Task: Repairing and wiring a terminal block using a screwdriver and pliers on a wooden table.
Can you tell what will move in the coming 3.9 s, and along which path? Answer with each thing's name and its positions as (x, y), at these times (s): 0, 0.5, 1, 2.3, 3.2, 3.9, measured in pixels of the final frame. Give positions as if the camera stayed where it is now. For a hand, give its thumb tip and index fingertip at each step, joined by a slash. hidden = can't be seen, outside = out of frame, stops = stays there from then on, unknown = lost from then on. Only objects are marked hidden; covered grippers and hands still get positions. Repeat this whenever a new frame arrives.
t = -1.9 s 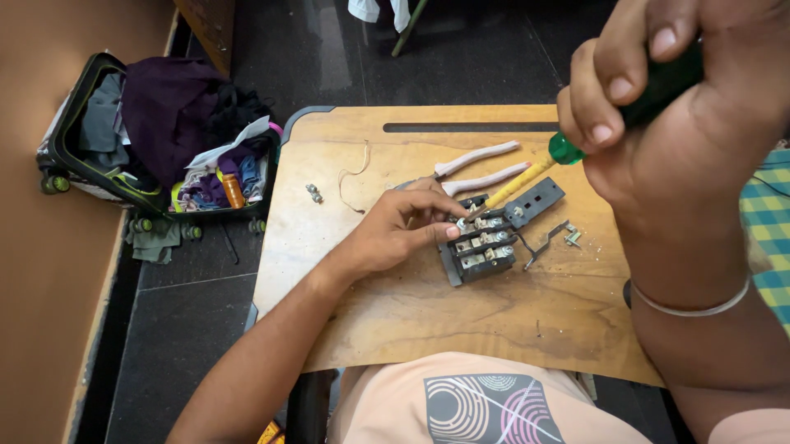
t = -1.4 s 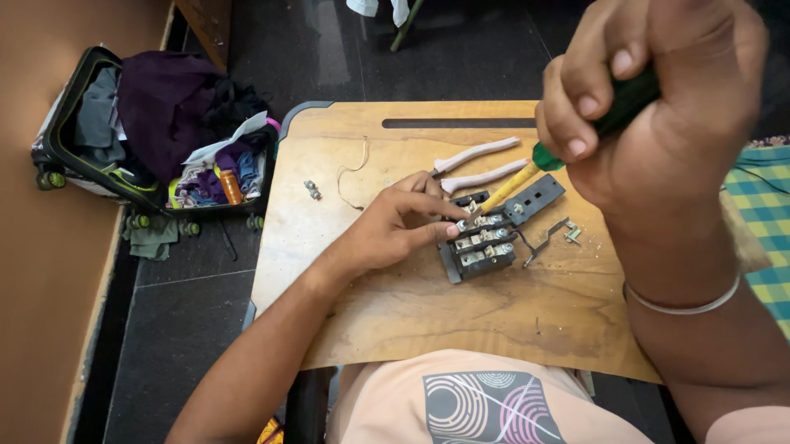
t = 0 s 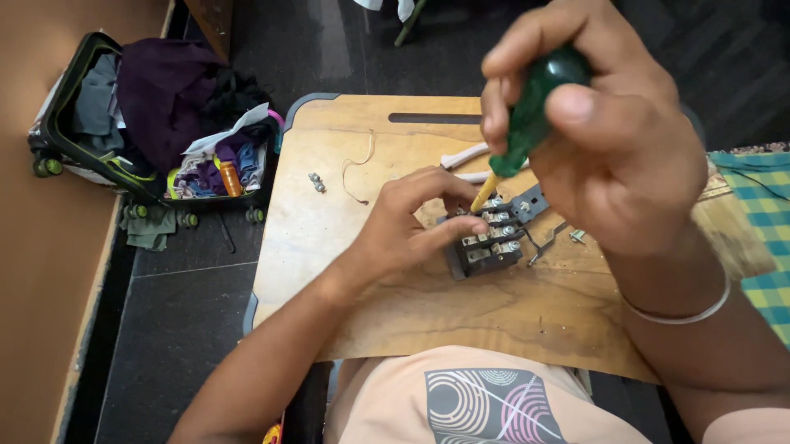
green-handled screwdriver with yellow shaft: (509, 158) (503, 144) (491, 145) (504, 142) stops
left hand: (481, 230)/(477, 199) (466, 203)/(478, 196) (478, 210)/(473, 194) (474, 196)/(483, 194) (482, 207)/(476, 192) (477, 206)/(482, 193)
right hand: (587, 85)/(527, 75) (505, 120)/(503, 43) (489, 131)/(514, 12) (513, 115)/(496, 32) (491, 144)/(538, 39) (507, 139)/(502, 15)

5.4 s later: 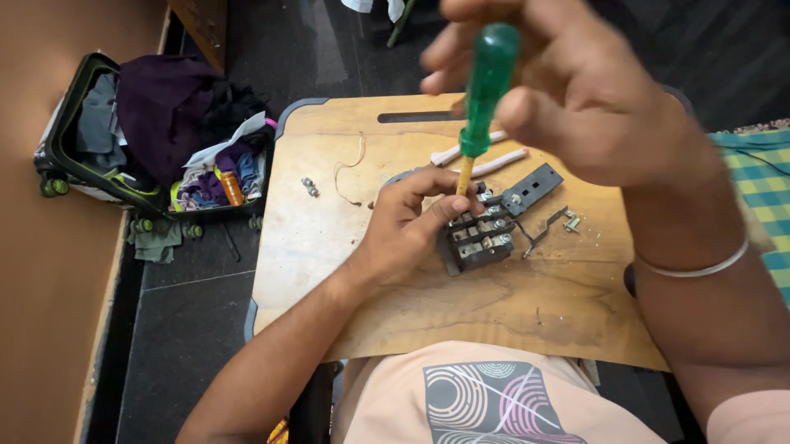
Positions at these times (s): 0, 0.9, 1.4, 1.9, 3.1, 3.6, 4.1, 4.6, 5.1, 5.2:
green-handled screwdriver with yellow shaft: (475, 138) (493, 133) (476, 152) (482, 157) (446, 191) (447, 198) (445, 209) (494, 174) (582, 168) (564, 174)
left hand: (464, 202)/(473, 195) (474, 213)/(469, 175) (459, 205)/(470, 195) (474, 212)/(465, 196) (502, 246)/(480, 199) (503, 246)/(479, 197) (502, 248)/(472, 201) (504, 247)/(481, 197) (443, 233)/(434, 176) (375, 199)/(373, 181)
right hand: (472, 119)/(473, 29) (468, 111)/(522, 51) (509, 122)/(474, 61) (482, 134)/(488, 73) (430, 100)/(488, 151) (479, 133)/(536, 150) (455, 116)/(499, 183) (493, 114)/(521, 165) (696, 70)/(693, 130) (676, 59)/(671, 136)

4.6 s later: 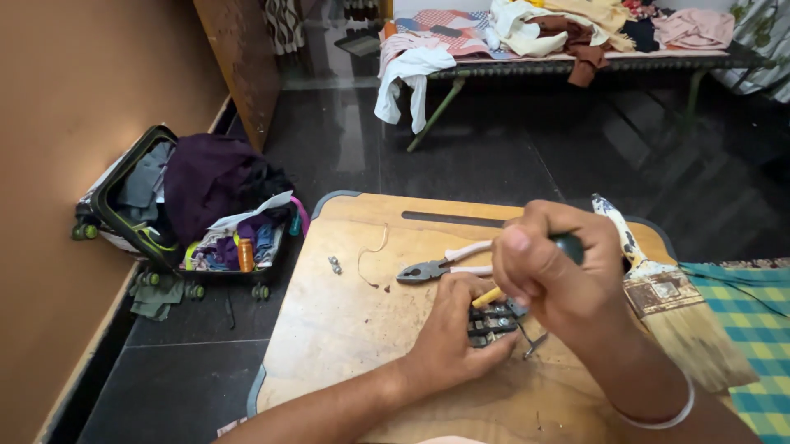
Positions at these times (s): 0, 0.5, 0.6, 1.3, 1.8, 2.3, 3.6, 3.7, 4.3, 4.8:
green-handled screwdriver with yellow shaft: (518, 279) (586, 281) (573, 286) (570, 288) (570, 292) (553, 295) (539, 297) (531, 299) (512, 306) (516, 298)
small terminal screw with washer: (333, 260) (333, 260) (334, 261) (339, 266) (462, 315) (468, 318) (449, 300) (450, 301) (442, 310) (453, 327)
left hand: (512, 340)/(493, 291) (460, 320)/(455, 267) (397, 280)/(397, 263) (334, 264)/(340, 257) (457, 323)/(464, 308) (462, 328)/(466, 311) (444, 309)/(450, 295) (445, 309)/(451, 296) (438, 309)/(441, 310) (441, 320)/(446, 328)
right hand: (521, 234)/(540, 275) (672, 223)/(673, 265) (657, 217)/(656, 269) (636, 231)/(642, 278) (641, 233)/(649, 279) (604, 235)/(614, 283) (580, 243)/(601, 286) (564, 244)/(588, 283) (535, 248)/(556, 290) (548, 236)/(571, 280)

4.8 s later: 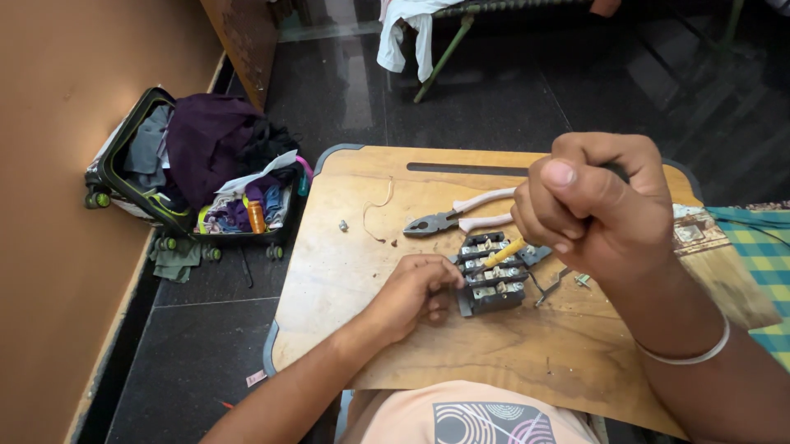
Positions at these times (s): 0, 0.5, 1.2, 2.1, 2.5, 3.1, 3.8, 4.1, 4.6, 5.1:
green-handled screwdriver with yellow shaft: (526, 241) (524, 244) (564, 235) (559, 237) (549, 240) (548, 243) (545, 244) stops
left hand: (449, 273)/(454, 281) (460, 278)/(462, 284) (447, 287)/(452, 278) (447, 289)/(461, 279) (453, 289)/(451, 284) (440, 294)/(458, 288) (452, 292)/(458, 287) (454, 292)/(460, 285) (457, 289)/(448, 288) (461, 286)/(448, 278)
right hand: (562, 169)/(588, 218) (558, 175)/(583, 223) (640, 174)/(657, 226) (605, 184)/(638, 235) (592, 187)/(632, 232) (586, 193)/(629, 239) (591, 199)/(625, 242) (587, 201)/(621, 243) (577, 197)/(617, 242) (585, 200)/(627, 245)

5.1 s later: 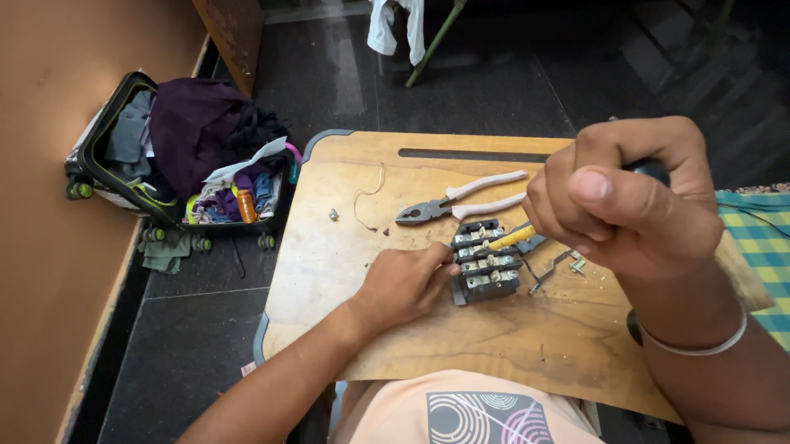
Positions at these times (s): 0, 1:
right hand: (584, 178)/(627, 226) (603, 192)/(649, 235)

